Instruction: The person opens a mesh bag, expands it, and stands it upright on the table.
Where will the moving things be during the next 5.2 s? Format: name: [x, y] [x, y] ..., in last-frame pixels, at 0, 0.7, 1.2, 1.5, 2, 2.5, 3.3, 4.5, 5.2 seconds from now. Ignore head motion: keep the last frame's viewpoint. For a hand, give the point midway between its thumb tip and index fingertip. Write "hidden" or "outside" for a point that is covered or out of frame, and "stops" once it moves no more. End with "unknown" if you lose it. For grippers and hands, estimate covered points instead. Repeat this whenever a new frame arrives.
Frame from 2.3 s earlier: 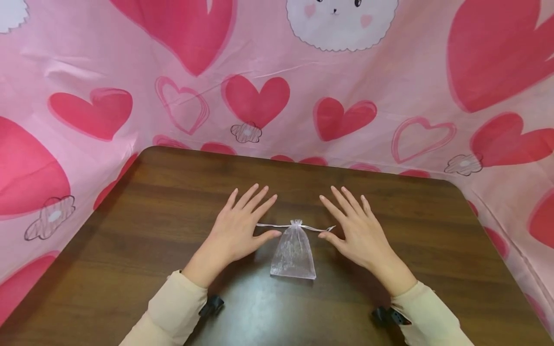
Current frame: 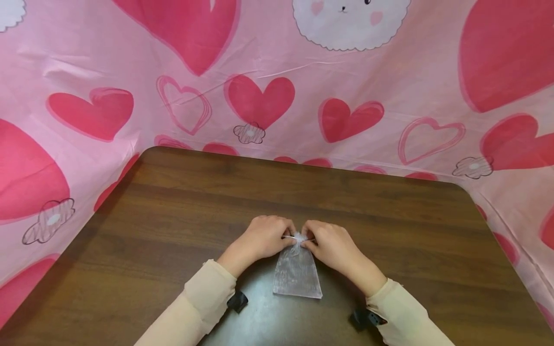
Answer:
sheer pale pink drawstring mesh bag: [297, 268] [297, 262] [297, 253] [296, 256] [292, 257] [292, 261] [296, 260] [294, 256] [296, 261]
left hand: [295, 241] [296, 237] [300, 233] [301, 232] [299, 234] [290, 234] [285, 235] [277, 234] [275, 237]
right hand: [304, 243] [308, 236] [311, 233] [311, 232] [309, 237] [309, 239] [316, 236] [317, 237] [318, 239]

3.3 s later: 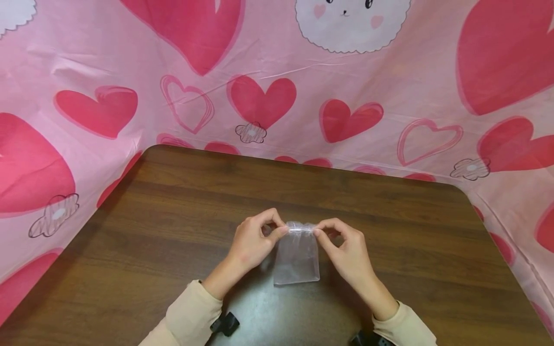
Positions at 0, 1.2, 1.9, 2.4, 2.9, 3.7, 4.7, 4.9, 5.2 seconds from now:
sheer pale pink drawstring mesh bag: [297, 256] [294, 252] [296, 257] [294, 261] [296, 264] [293, 238] [301, 230] [301, 229] [301, 234]
left hand: [286, 233] [278, 231] [276, 234] [276, 235] [276, 240] [281, 233] [285, 229] stops

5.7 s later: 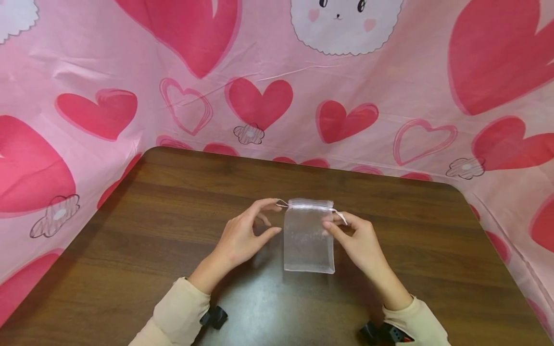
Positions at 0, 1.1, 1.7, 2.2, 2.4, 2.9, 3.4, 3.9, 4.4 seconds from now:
sheer pale pink drawstring mesh bag: [309, 236] [305, 229] [300, 237] [297, 239] [296, 241] [297, 238] [298, 239] [300, 240] [302, 243]
left hand: [279, 219] [288, 238] [282, 233] [288, 235] [290, 235] [290, 237] [294, 239] stops
right hand: [324, 224] [323, 231] [318, 244] [316, 238] [313, 239] [315, 235] stops

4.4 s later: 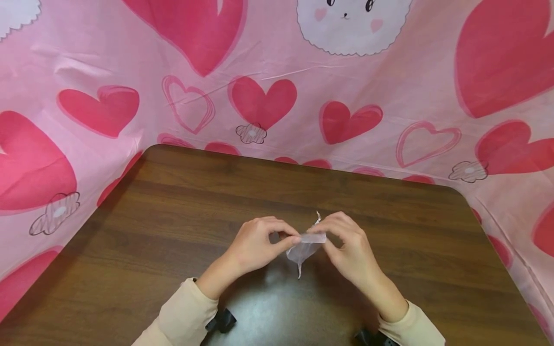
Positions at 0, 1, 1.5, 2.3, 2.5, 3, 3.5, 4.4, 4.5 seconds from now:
sheer pale pink drawstring mesh bag: [305, 245] [301, 221] [306, 223] [305, 224] [305, 224] [304, 230] [307, 234] stops
left hand: [300, 242] [300, 237] [298, 234] [296, 233] [299, 231] [296, 235] [302, 235] [293, 231] [292, 230]

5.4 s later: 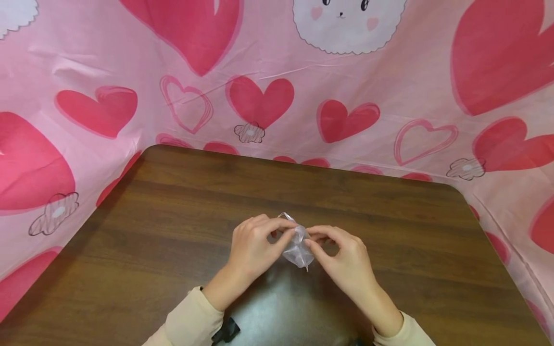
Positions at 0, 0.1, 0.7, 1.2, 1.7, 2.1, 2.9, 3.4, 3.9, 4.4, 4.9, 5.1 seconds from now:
sheer pale pink drawstring mesh bag: [298, 247] [297, 245] [300, 239] [293, 233] [298, 231] [295, 227] [296, 234] [296, 238] [294, 232] [295, 242] [293, 240] [297, 246]

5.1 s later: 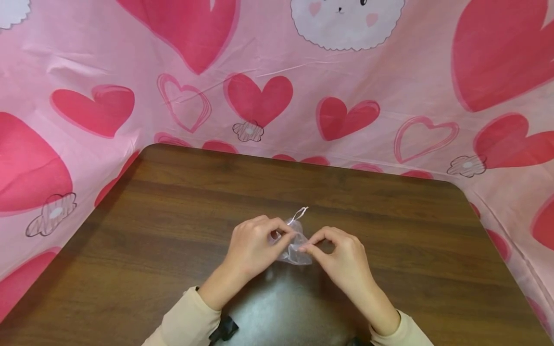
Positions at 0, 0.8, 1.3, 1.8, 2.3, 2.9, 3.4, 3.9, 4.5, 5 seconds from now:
sheer pale pink drawstring mesh bag: [296, 245] [300, 245] [299, 256] [298, 253] [298, 250] [296, 249] [299, 244] [298, 245] [299, 249] [297, 245]
right hand: [305, 250] [314, 242] [307, 246] [308, 248] [309, 244] stops

